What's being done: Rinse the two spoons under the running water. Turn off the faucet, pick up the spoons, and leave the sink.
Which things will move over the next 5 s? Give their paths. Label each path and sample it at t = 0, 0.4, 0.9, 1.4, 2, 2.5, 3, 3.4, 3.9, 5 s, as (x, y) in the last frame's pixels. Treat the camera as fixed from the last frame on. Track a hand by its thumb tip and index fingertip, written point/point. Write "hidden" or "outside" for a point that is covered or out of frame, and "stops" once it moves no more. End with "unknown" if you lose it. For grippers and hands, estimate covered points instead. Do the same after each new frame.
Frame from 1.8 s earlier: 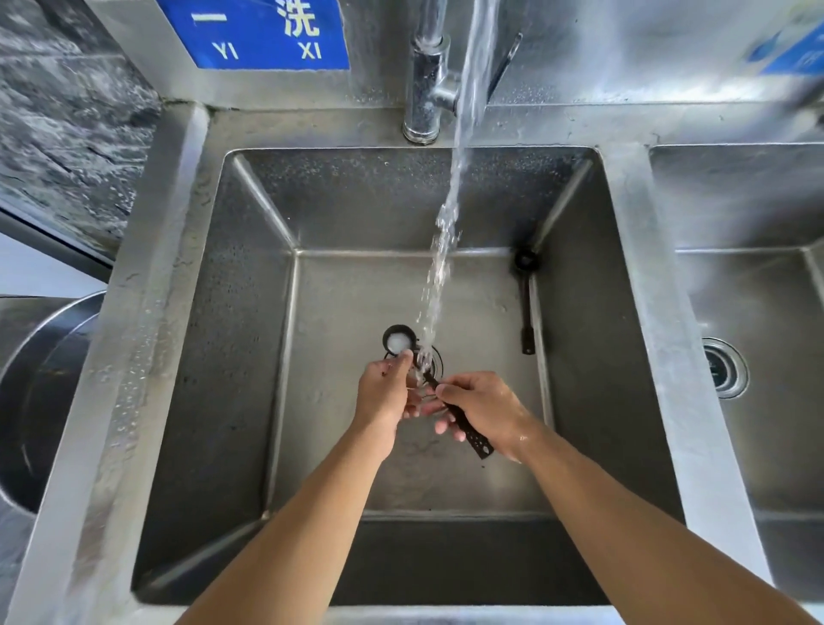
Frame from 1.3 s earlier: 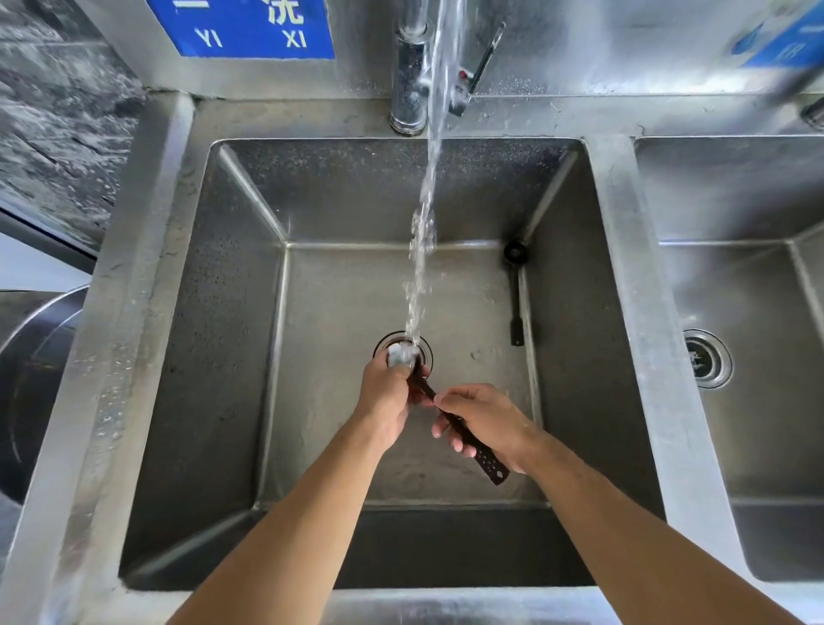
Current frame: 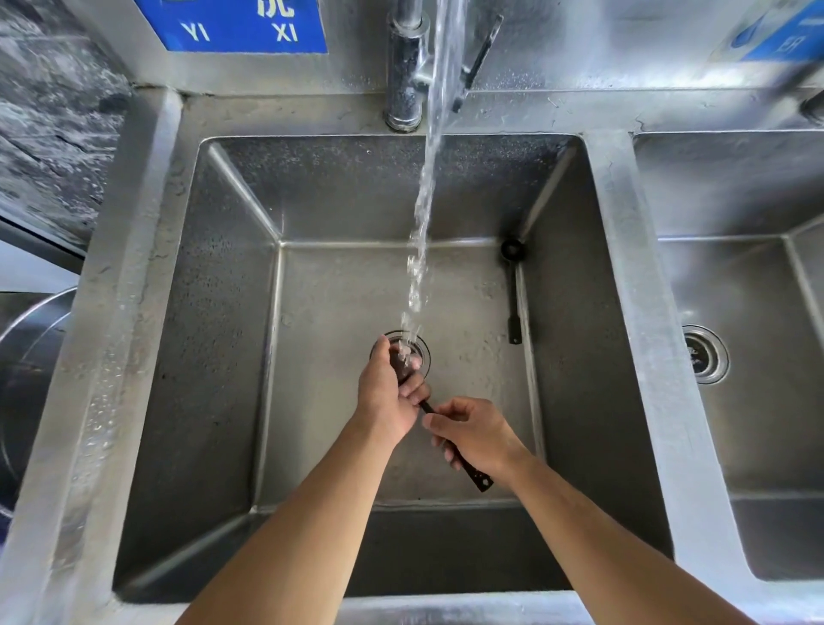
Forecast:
dark long-handled measuring spoon: (434, 415) (442, 415) (438, 415) (435, 413) (459, 373) (489, 334) (491, 306) (489, 295) (489, 292) (486, 289)
left hand: (393, 341)/(407, 352) (404, 340)/(421, 355) (412, 380)/(415, 353) (398, 362)/(410, 358) (456, 379)/(462, 369) (481, 336)/(480, 326) (484, 327)/(484, 315) (484, 311)/(480, 302) (481, 310)/(477, 305) (379, 323)/(374, 325)
right hand: (426, 418)/(428, 427) (439, 405)/(425, 433) (436, 405)/(422, 432) (436, 421)/(420, 438) (473, 408)/(460, 395) (503, 396)/(488, 406) (489, 362)/(477, 363) (491, 346)/(478, 352) (488, 342)/(480, 354) (468, 299)/(479, 288)

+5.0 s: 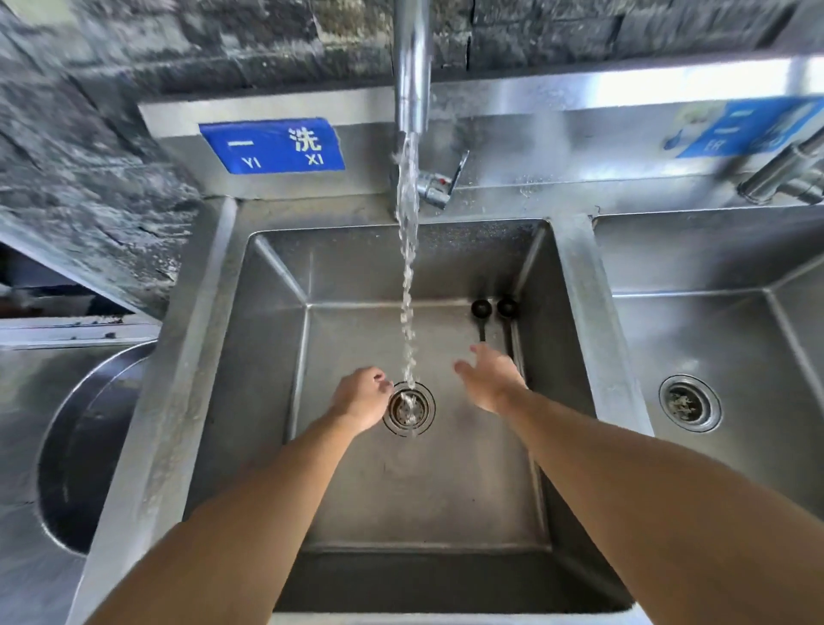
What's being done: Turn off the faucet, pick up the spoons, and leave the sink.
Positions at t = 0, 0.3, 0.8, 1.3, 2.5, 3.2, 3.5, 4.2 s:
left hand: (385, 374)/(381, 376) (361, 277)/(361, 265) (377, 223)/(376, 206) (375, 228)/(375, 206) (381, 246)/(382, 222) (448, 322)/(445, 319) (477, 338)/(467, 339) (475, 346)/(471, 351)
right hand: (459, 354)/(470, 343) (445, 236)/(467, 227) (445, 183)/(447, 188) (446, 170)/(442, 175) (435, 183)/(463, 175) (518, 325)/(516, 326) (521, 342)/(514, 341) (512, 349)/(507, 349)

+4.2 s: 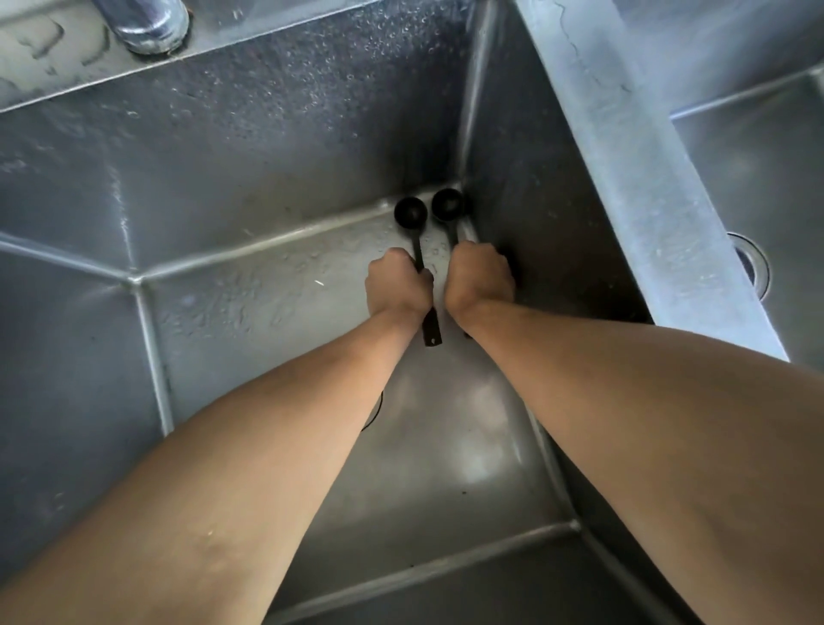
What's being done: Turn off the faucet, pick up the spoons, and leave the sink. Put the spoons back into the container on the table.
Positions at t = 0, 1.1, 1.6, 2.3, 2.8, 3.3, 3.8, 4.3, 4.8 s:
dark long-handled measuring spoon: (421, 271) (343, 344) (370, 357) hidden hidden hidden hidden hidden hidden
dark long-handled measuring spoon: (458, 263) (452, 307) (543, 285) hidden hidden hidden hidden hidden hidden
left hand: (416, 275)/(412, 284) (350, 348)/(345, 347) (384, 361)/(369, 335) unknown
right hand: (473, 265)/(464, 266) (468, 322)/(442, 328) (567, 314)/(539, 294) unknown

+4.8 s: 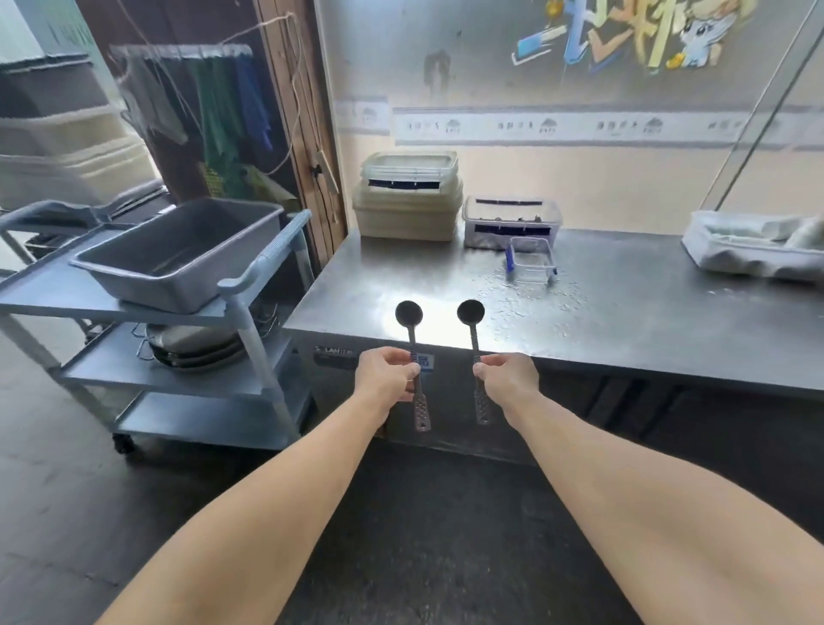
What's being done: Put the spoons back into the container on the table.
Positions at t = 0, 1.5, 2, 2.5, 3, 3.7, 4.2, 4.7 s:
dark long-handled measuring spoon: (416, 365) (528, 253) (527, 233) (527, 224) (529, 228) (527, 254) stops
dark long-handled measuring spoon: (478, 361) (583, 257) (565, 240) (559, 232) (558, 229) (546, 257) (539, 258) (539, 258)
left hand: (419, 364)/(412, 355) (527, 257)/(526, 253) (525, 234)/(524, 232) (527, 225)/(525, 224) (529, 229)/(527, 227) (525, 256)/(524, 253) (519, 257)/(524, 257) (518, 253)/(525, 252)
right hand: (479, 364)/(482, 361) (583, 262)/(583, 260) (564, 244)/(565, 241) (558, 235)/(560, 234) (556, 234)/(559, 230) (546, 258)/(546, 258) stops

